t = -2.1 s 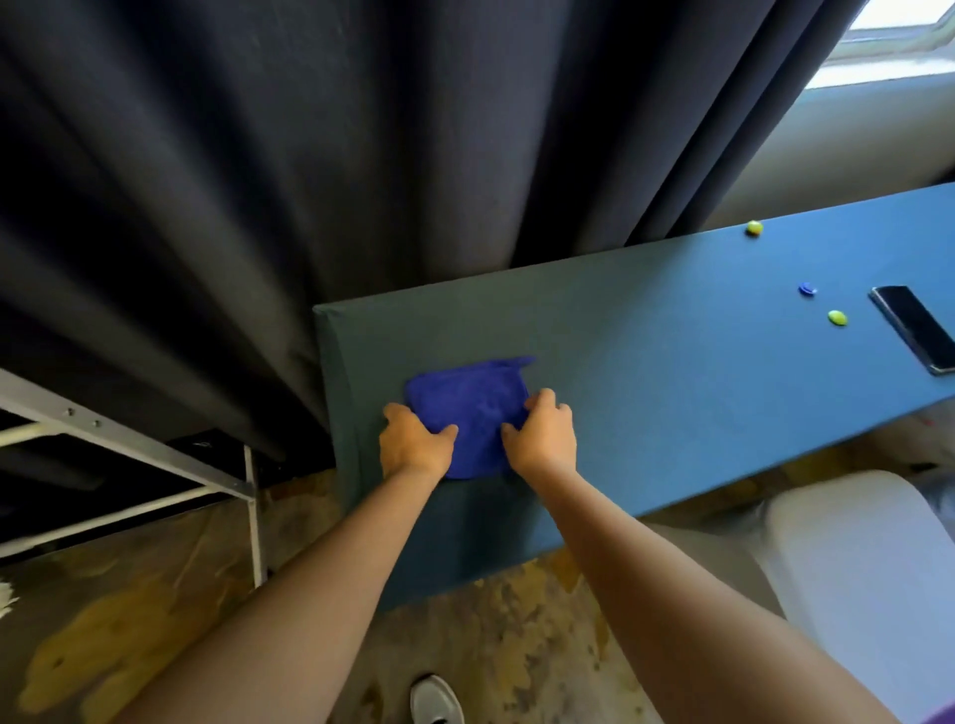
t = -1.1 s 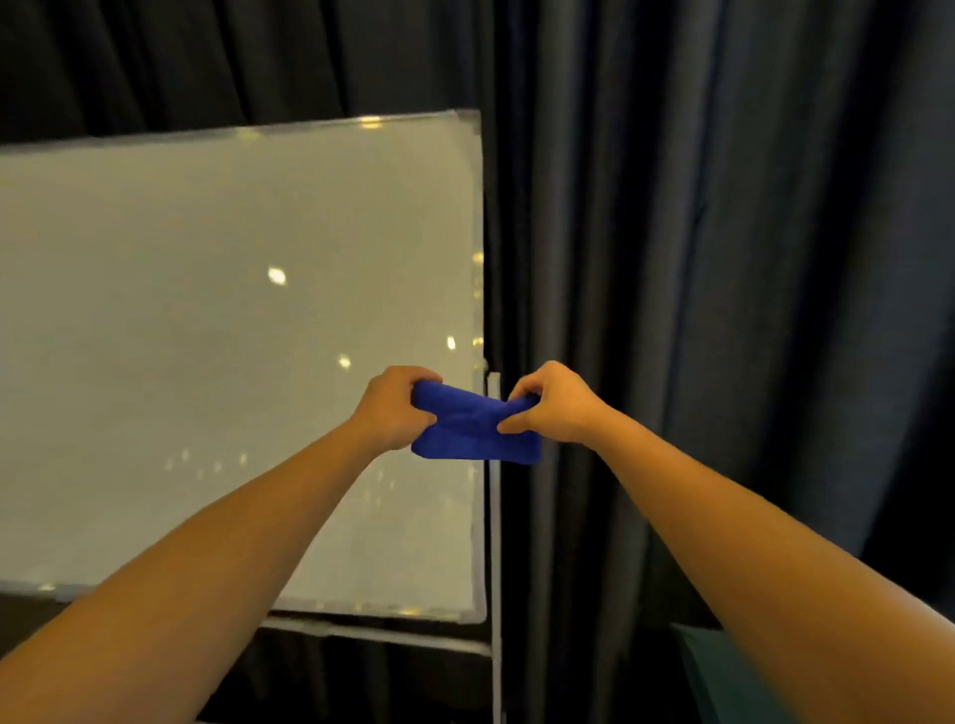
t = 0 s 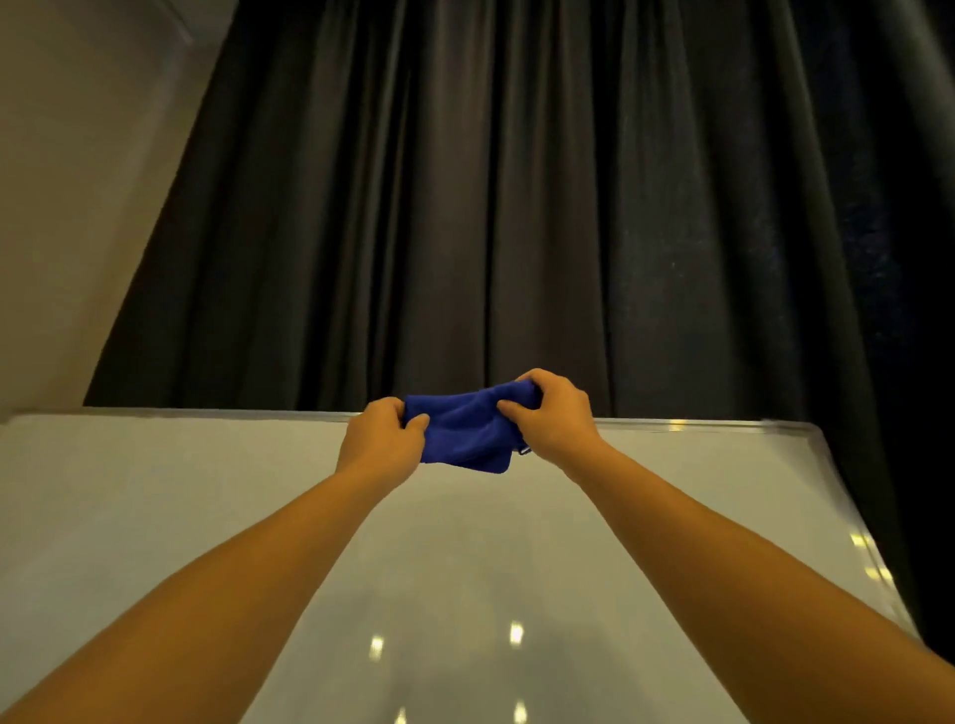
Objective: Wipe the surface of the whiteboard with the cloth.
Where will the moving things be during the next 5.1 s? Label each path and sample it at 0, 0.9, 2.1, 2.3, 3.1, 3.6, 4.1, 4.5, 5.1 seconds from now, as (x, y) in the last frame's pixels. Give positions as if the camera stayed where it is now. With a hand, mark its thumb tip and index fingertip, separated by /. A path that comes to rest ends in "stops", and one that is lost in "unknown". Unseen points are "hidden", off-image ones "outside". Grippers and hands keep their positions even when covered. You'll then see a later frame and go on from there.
blue cloth: (466, 427) (406, 428) (518, 440) (624, 450) (621, 452) (711, 441) (742, 449) (823, 581) outside
left hand: (423, 413)/(416, 419) (367, 408)/(367, 416) (438, 460)/(390, 430) (459, 460)/(409, 432) (598, 515)/(544, 457) (626, 520)/(578, 452) (701, 554)/(671, 469) (751, 599)/(743, 507) outside/(880, 671)
right hand: (502, 399)/(508, 393) (358, 464)/(378, 418) (486, 464)/(491, 428) (574, 434)/(604, 414) (606, 490)/(592, 449) (663, 443)/(680, 412) (704, 460)/(720, 427) (773, 589)/(839, 567) outside

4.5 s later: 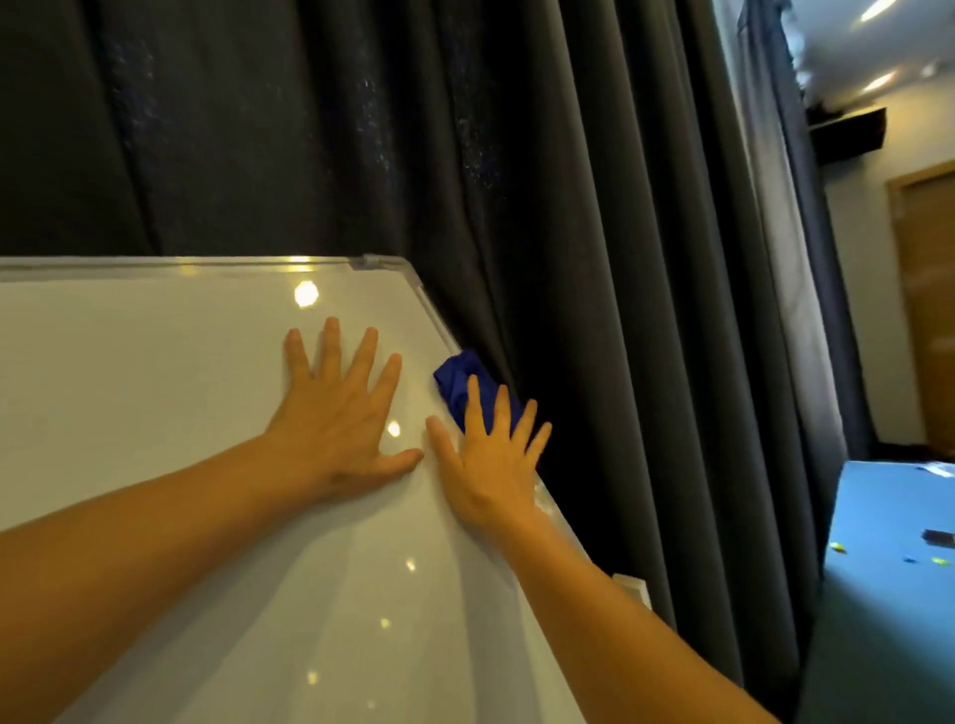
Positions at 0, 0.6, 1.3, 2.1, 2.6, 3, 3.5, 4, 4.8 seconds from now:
blue cloth: (475, 394) (585, 589) outside outside outside outside outside hidden hidden
left hand: (424, 442)/(393, 343) (532, 563)/(519, 454) outside/(632, 626) outside/(725, 720) outside outside outside unknown
right hand: (439, 421)/(479, 377) (542, 619)/(580, 566) outside outside outside outside outside unknown

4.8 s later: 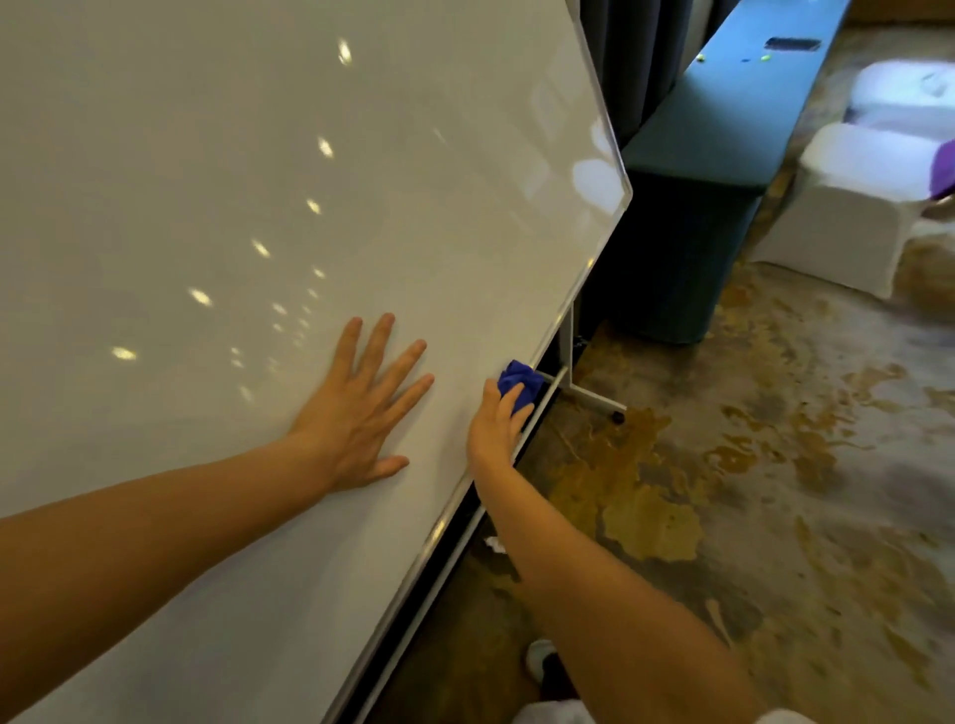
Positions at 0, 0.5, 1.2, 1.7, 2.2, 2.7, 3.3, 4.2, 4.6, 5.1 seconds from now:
blue cloth: (519, 387) (329, 702) outside outside outside outside outside outside outside outside
left hand: (415, 454)/(437, 366) (285, 678)/(309, 571) outside outside outside outside outside outside outside outside
right hand: (490, 385)/(505, 383) (260, 716)/(348, 671) outside outside outside outside outside outside outside outside

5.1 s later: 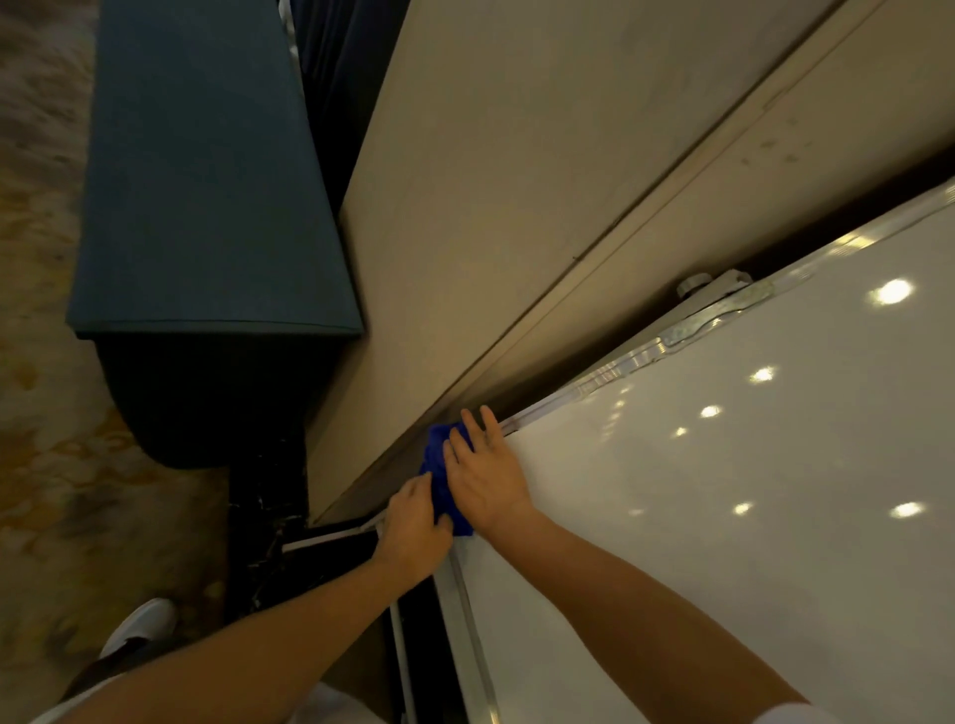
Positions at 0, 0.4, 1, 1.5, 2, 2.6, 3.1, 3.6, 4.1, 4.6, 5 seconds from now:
blue cloth: (448, 473) (524, 423) (562, 395) (552, 405) (579, 407) (707, 316) (737, 266) (753, 277) (948, 183) outside outside
left hand: (442, 516)/(449, 489) (464, 497)/(447, 454) (503, 472)/(452, 440) (518, 478)/(456, 444) (544, 465)/(476, 430) (703, 385)/(692, 333) (740, 360)/(735, 282) (702, 393)/(721, 309) (872, 299)/(867, 202) outside/(938, 209) outside/(890, 254)
right hand: (456, 492)/(457, 441) (544, 435)/(546, 391) (521, 426)/(548, 371) (509, 435)/(531, 382) (563, 429)/(581, 375) (702, 349)/(747, 292) (747, 284)/(773, 234) (740, 320)/(749, 266) (891, 221)/(904, 176) outside outside

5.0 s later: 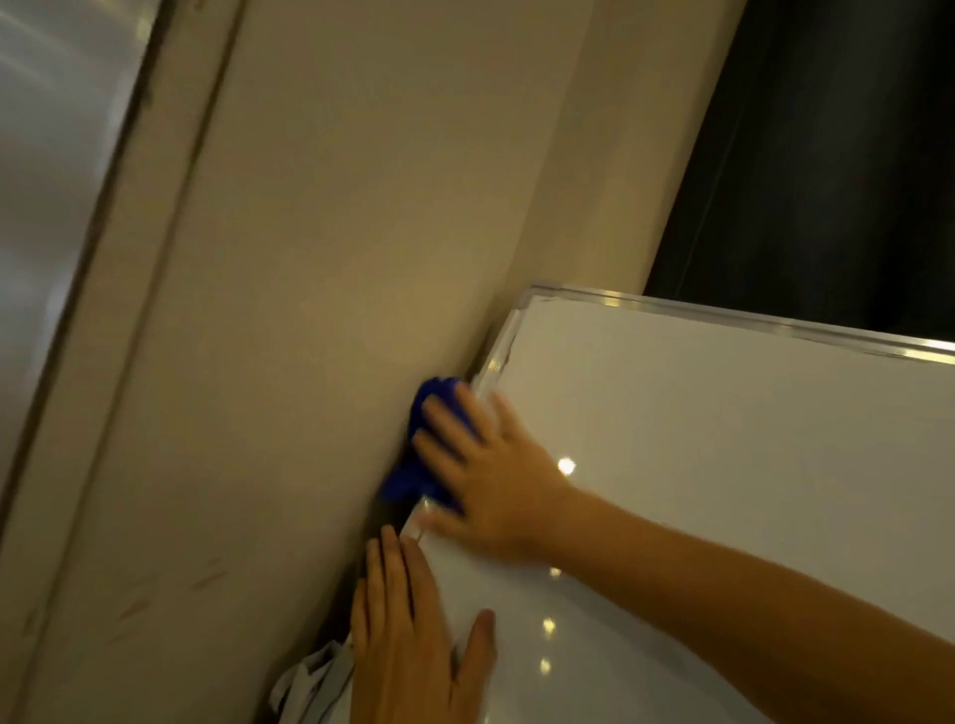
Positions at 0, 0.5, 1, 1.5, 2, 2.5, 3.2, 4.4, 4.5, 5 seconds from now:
blue cloth: (430, 445) (450, 433) (543, 315) (530, 308) (528, 265) (669, 284) (861, 316) outside outside outside
left hand: (494, 581)/(418, 551) (506, 543)/(449, 512) (567, 388)/(507, 324) (580, 364)/(533, 309) (578, 365)/(512, 308) (591, 342)/(544, 294) (816, 383)/(694, 305) outside outside outside
right hand: (421, 501)/(420, 431) (459, 479)/(441, 429) (577, 278)/(583, 259) (518, 346)/(508, 301) (506, 293)/(509, 253) (632, 330)/(663, 270) (816, 381)/(849, 310) outside outside outside

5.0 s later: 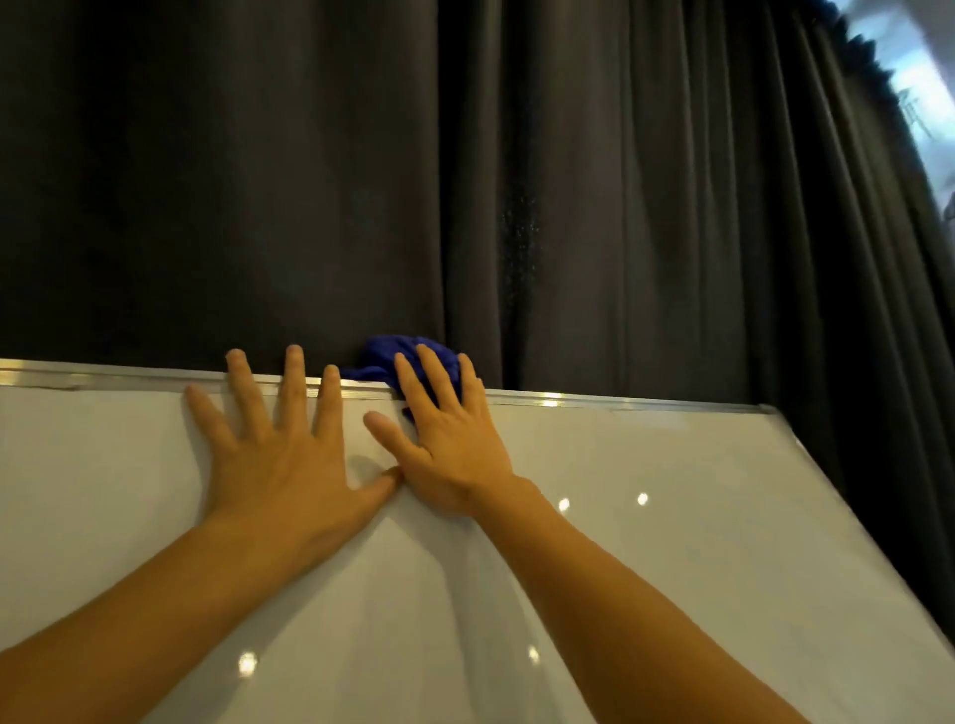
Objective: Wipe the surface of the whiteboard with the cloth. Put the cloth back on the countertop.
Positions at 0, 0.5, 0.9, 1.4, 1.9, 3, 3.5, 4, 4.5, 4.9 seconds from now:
blue cloth: (409, 367) (555, 385) (635, 395) (670, 399) (693, 399) (739, 399) (774, 401) (842, 474) (888, 625) outside
left hand: (404, 461)/(328, 355) (535, 464)/(451, 383) (657, 456)/(580, 399) (689, 449)/(625, 392) (723, 455)/(658, 401) (777, 458)/(720, 414) (787, 458)/(730, 413) (816, 470)/(772, 428) (821, 531)/(780, 485) outside/(872, 585)
right hand: (376, 417)/(405, 352) (540, 432)/(543, 376) (638, 441)/(620, 389) (685, 435)/(665, 394) (723, 427)/(696, 397) (760, 421)/(744, 395) (799, 414)/(791, 414) (844, 443)/(832, 435) (876, 596)/(868, 605) outside

